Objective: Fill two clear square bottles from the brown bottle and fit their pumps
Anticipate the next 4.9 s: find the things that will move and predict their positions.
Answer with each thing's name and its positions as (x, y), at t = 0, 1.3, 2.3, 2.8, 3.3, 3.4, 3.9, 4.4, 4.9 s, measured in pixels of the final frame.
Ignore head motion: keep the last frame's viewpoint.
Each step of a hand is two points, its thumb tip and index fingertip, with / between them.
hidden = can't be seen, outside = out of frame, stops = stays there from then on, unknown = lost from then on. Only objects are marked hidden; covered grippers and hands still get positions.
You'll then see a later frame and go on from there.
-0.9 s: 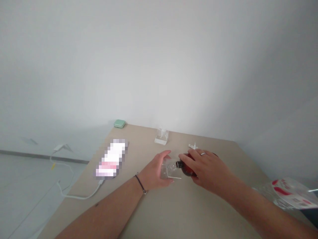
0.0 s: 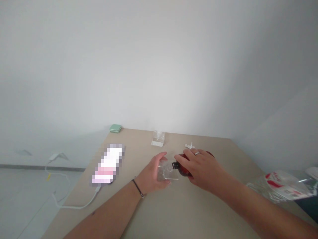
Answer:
brown bottle: (193, 164) (193, 162) (194, 161) (195, 161) (195, 161) (195, 161) (195, 161) (195, 159) (196, 158)
right hand: (188, 168)/(179, 161) (186, 166)/(179, 161) (187, 165)/(178, 159) (186, 165)/(177, 160) stops

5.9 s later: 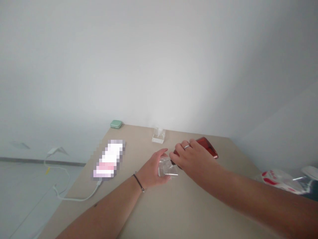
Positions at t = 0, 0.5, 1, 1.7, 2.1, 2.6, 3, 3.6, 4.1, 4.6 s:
brown bottle: (198, 151) (198, 150) (199, 150) (192, 154) (180, 132) stops
left hand: (170, 179)/(166, 150) (170, 179)/(167, 149) (170, 179)/(167, 149) (168, 177)/(166, 149) (166, 176)/(165, 149) stops
right hand: (181, 159)/(176, 156) (181, 159)/(175, 156) (182, 159)/(175, 156) (189, 155)/(186, 136) (176, 130)/(188, 119) (184, 130)/(194, 122) (205, 156)/(199, 153) (196, 152)/(187, 147) stops

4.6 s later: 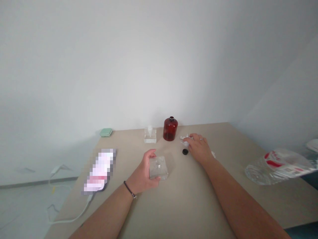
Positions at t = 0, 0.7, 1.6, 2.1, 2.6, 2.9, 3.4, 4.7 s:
white pump: (186, 143) hidden (158, 161) stops
left hand: (159, 178)/(154, 151) (159, 179)/(154, 151) (159, 178)/(155, 150) (161, 176)/(163, 156) stops

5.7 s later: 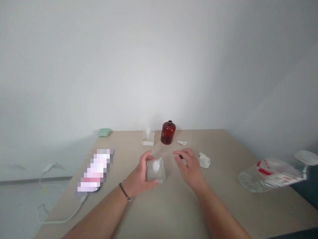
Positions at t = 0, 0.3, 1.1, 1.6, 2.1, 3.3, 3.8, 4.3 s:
white pump: (156, 165) (156, 165) (156, 164) (157, 159) (154, 159) (163, 161) (161, 163) (163, 159)
crumpled white tissue: (204, 160) (200, 158) (159, 167) (161, 163) (159, 164) (169, 165) (165, 160) (166, 156)
left hand: (157, 181)/(150, 152) (159, 182)/(150, 152) (159, 182)/(150, 150) (157, 174)/(146, 150) (156, 175)/(148, 150) (151, 161)/(158, 158) (163, 180)/(160, 157) (160, 169)/(155, 152)
right hand: (176, 156)/(174, 153) (202, 160)/(200, 152) (162, 168)/(153, 160) (163, 163)/(156, 158) (161, 166)/(153, 157) (167, 162)/(158, 159) (164, 159)/(159, 157) (167, 154)/(162, 150)

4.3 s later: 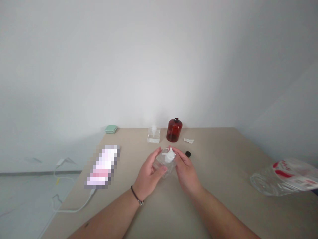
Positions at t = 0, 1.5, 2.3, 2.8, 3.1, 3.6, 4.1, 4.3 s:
clear square bottle: (164, 163) (164, 164) (163, 165) (165, 171) (164, 164) (160, 162) (161, 169) (163, 162)
white pump: (169, 157) (161, 154) (160, 152) (164, 161) (165, 150) (157, 151) (161, 156) (163, 149)
crumpled white tissue: (172, 153) (173, 153) (177, 158) (172, 154) (178, 154) (174, 161) (176, 157) (179, 159)
left hand: (167, 167)/(161, 149) (164, 172)/(154, 152) (168, 176)/(160, 156) (168, 187)/(162, 158) (159, 167)/(159, 150) (167, 171)/(158, 151) (161, 176)/(157, 151) (159, 165)/(158, 148)
right hand: (173, 152)/(169, 148) (172, 153)/(164, 152) (176, 158)/(168, 148) (173, 155)/(163, 150) (176, 154)/(169, 151) (173, 160)/(168, 147) (174, 156)/(167, 149) (176, 158)/(172, 148)

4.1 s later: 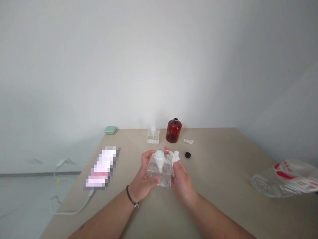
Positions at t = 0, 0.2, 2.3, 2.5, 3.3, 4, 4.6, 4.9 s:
clear square bottle: (160, 171) (162, 163) (160, 162) (161, 164) (143, 146) (132, 136) stops
white pump: (160, 157) (162, 150) (154, 158) (156, 159) (139, 140) (130, 129) (132, 128) (132, 130)
crumpled white tissue: (175, 158) (178, 160) (172, 158) (173, 158) (167, 162) (207, 149) (204, 151) (202, 152)
left hand: (159, 178)/(156, 153) (157, 166)/(156, 149) (162, 173)/(149, 151) (166, 178)/(154, 152) unknown
right hand: (173, 157)/(166, 149) (175, 159)/(171, 149) (179, 151)/(164, 148) (176, 150)/(165, 146) (163, 158)/(155, 156) (207, 142)/(211, 141) (204, 145)/(203, 143) (202, 145)/(200, 144)

